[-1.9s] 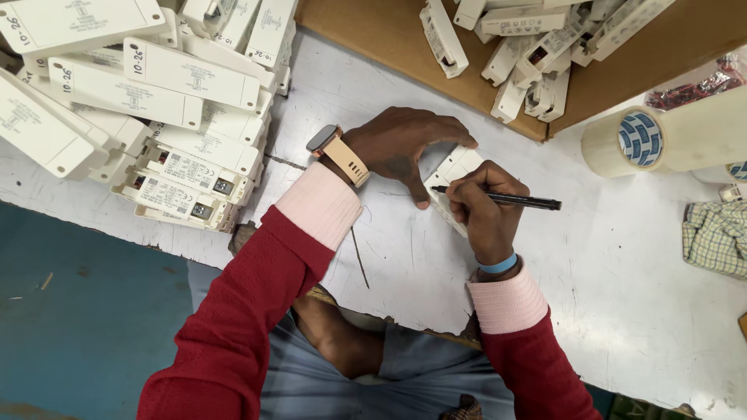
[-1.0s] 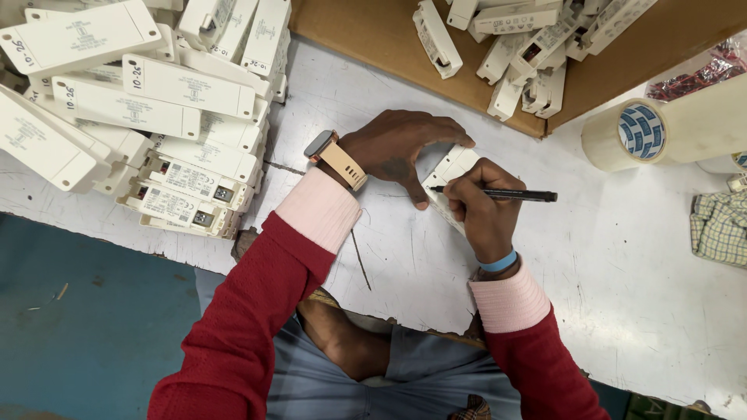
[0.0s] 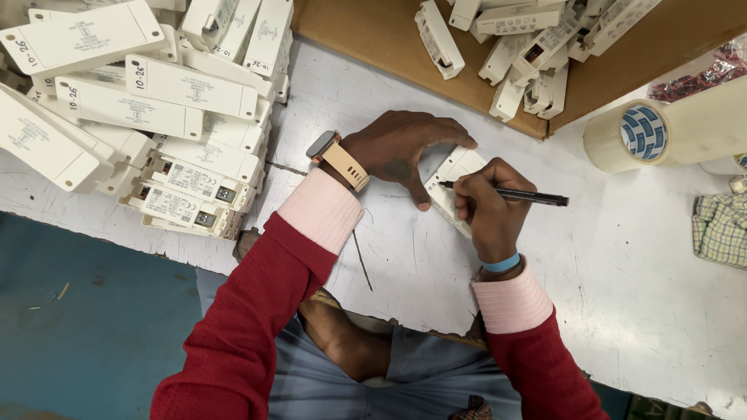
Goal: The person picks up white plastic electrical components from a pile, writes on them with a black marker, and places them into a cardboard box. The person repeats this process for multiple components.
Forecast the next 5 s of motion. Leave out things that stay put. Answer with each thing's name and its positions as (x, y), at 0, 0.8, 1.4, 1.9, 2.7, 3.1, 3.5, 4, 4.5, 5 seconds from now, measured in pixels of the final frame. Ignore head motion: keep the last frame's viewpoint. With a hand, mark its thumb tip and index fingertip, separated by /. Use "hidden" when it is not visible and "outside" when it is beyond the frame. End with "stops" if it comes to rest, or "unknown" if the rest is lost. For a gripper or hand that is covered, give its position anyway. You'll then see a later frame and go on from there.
black marker: (507, 194) (515, 187) (513, 183) (515, 182) (515, 182) (540, 181) (526, 169) stops
right hand: (468, 177)/(469, 190) (478, 171)/(481, 185) (476, 167)/(478, 181) (478, 167)/(479, 182) (480, 164)/(479, 177) (505, 159)/(501, 172) (489, 155)/(492, 168) (490, 152)/(494, 167) stops

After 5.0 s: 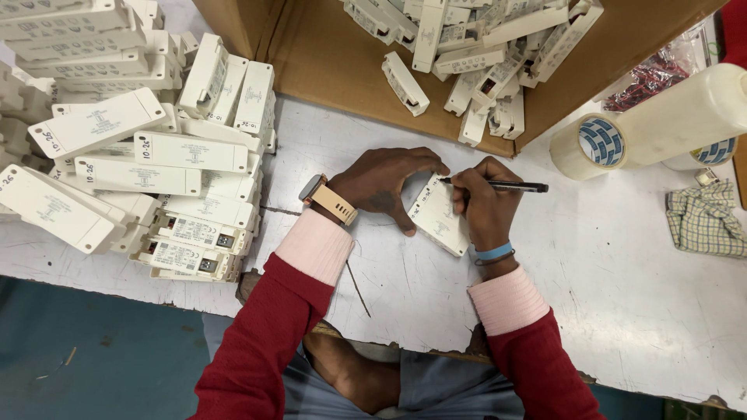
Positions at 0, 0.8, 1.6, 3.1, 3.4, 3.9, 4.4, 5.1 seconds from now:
black marker: (495, 184) (500, 185) (544, 188) (501, 192) (496, 190) (472, 194) (468, 184) (465, 190)
set of three white plastic components: (444, 213) (444, 214) (449, 195) (184, 200) stops
set of three white plastic components: hidden hidden hidden hidden hidden (455, 166) (449, 163) (401, 170)
left hand: (404, 236)/(443, 172) (404, 237)/(443, 172) (415, 230)/(431, 154) (424, 156)/(383, 97) (434, 123)/(422, 86) (378, 20)/outside (366, 9)/outside (380, 145)/(336, 110)
right hand: (463, 172)/(464, 185) (469, 174)/(468, 185) (526, 146)/(534, 145) (481, 156)/(478, 160) (460, 177)/(488, 150) (438, 175)/(464, 157) (436, 176)/(460, 157) (431, 177)/(459, 164)

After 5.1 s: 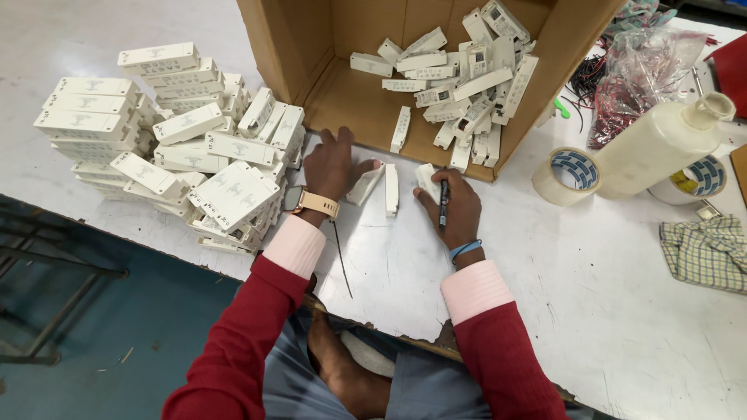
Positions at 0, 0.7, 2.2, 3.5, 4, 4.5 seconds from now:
black marker: (444, 201) (446, 201) (450, 204) (470, 208) (468, 208) (433, 212)
set of three white plastic components: (394, 187) (410, 192) (413, 196) (418, 207) (418, 206) (409, 207)
single white plastic component: (400, 128) (400, 128) (428, 176) (436, 182) (439, 182) (430, 184)
left hand: (380, 169)/(350, 146) (403, 190)/(388, 180) (354, 233)/(361, 215) (395, 243)/(426, 164) (393, 242)/(425, 171) (383, 240)/(421, 169)
right hand: (415, 190)/(437, 179) (411, 193)/(437, 172) (409, 208)/(437, 180) (471, 174)/(457, 171) (466, 170)/(453, 173) (409, 212)/(408, 206)

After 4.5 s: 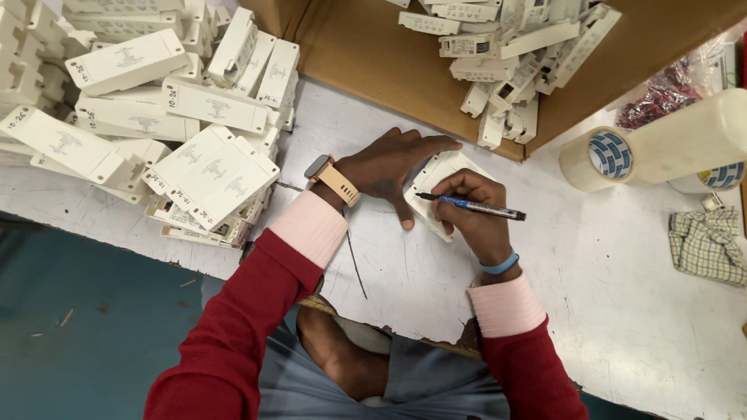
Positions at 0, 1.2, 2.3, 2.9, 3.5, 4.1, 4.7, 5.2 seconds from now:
black marker: (470, 205) (480, 212) (476, 209) (476, 207) (479, 207) (493, 204) (486, 207) (481, 207)
set of three white plastic components: (437, 194) (439, 203) (441, 199) (439, 199) (438, 199) (442, 208) stops
single white plastic component: (465, 167) (505, 173) stops
left hand: (401, 231)/(455, 145) (401, 226)/(431, 184) (405, 223)/(432, 185) (403, 223)/(430, 186) (403, 222)/(429, 184) (403, 226)/(453, 172) (403, 228)/(453, 179) (402, 228)/(454, 179)
right hand: (438, 202)/(438, 195) (449, 203)/(447, 206) (446, 198)/(445, 206) (448, 196)/(447, 206) (449, 194)/(449, 205) (462, 189)/(459, 200) (459, 196)/(457, 204) (454, 194)/(455, 206)

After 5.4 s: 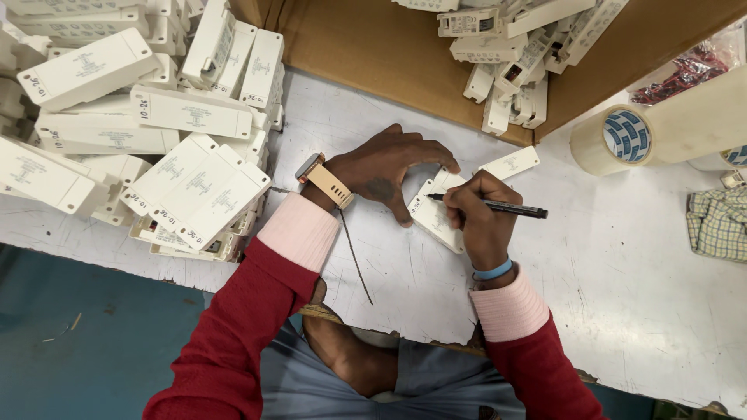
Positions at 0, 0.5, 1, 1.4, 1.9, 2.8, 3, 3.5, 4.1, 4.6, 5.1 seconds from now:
black marker: (489, 204) (486, 202) (487, 201) (492, 201) (497, 199) (498, 185) stops
right hand: (455, 190)/(457, 203) (455, 189)/(456, 201) (458, 185)/(456, 198) (461, 184)/(460, 197) (468, 182)/(466, 195) (466, 172)/(466, 184) (467, 171)/(467, 183) (467, 170)/(468, 182) (466, 170)/(470, 182) (466, 167)/(469, 181) (473, 168)/(472, 180)

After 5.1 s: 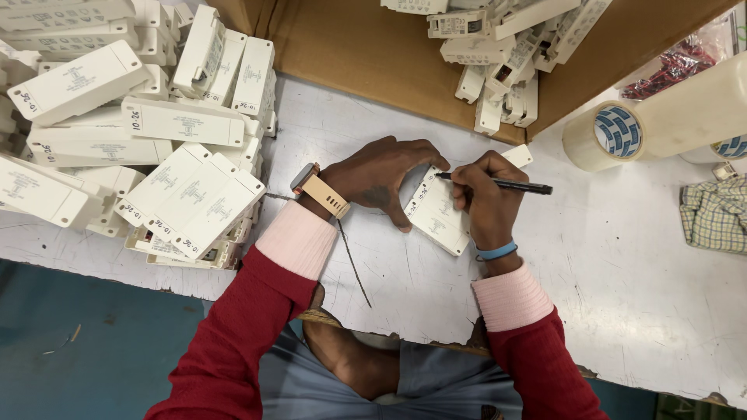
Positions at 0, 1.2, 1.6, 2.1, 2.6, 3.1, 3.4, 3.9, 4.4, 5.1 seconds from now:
black marker: (495, 182) (543, 185) (537, 193) (550, 194) (489, 222) (490, 235) (489, 236) (474, 224) stops
set of three white plastic components: (440, 210) (438, 205) (420, 154) (429, 150) stops
single white plastic component: (511, 160) (511, 160) (504, 194) (507, 196) (452, 232) (430, 263) (426, 257) (416, 239) (411, 233) (412, 234)
left hand: (400, 234)/(442, 168) (394, 227)/(436, 164) (388, 187)/(409, 110) (409, 189)/(411, 110) (405, 229)/(409, 200) (405, 242)/(419, 208) stops
right hand: (466, 169)/(465, 181) (519, 155)/(520, 157) (491, 207)/(502, 170) (503, 202)/(508, 177) (440, 239)/(457, 213) (449, 216)/(434, 205) (446, 225)/(445, 220) (437, 214)/(437, 224) stops

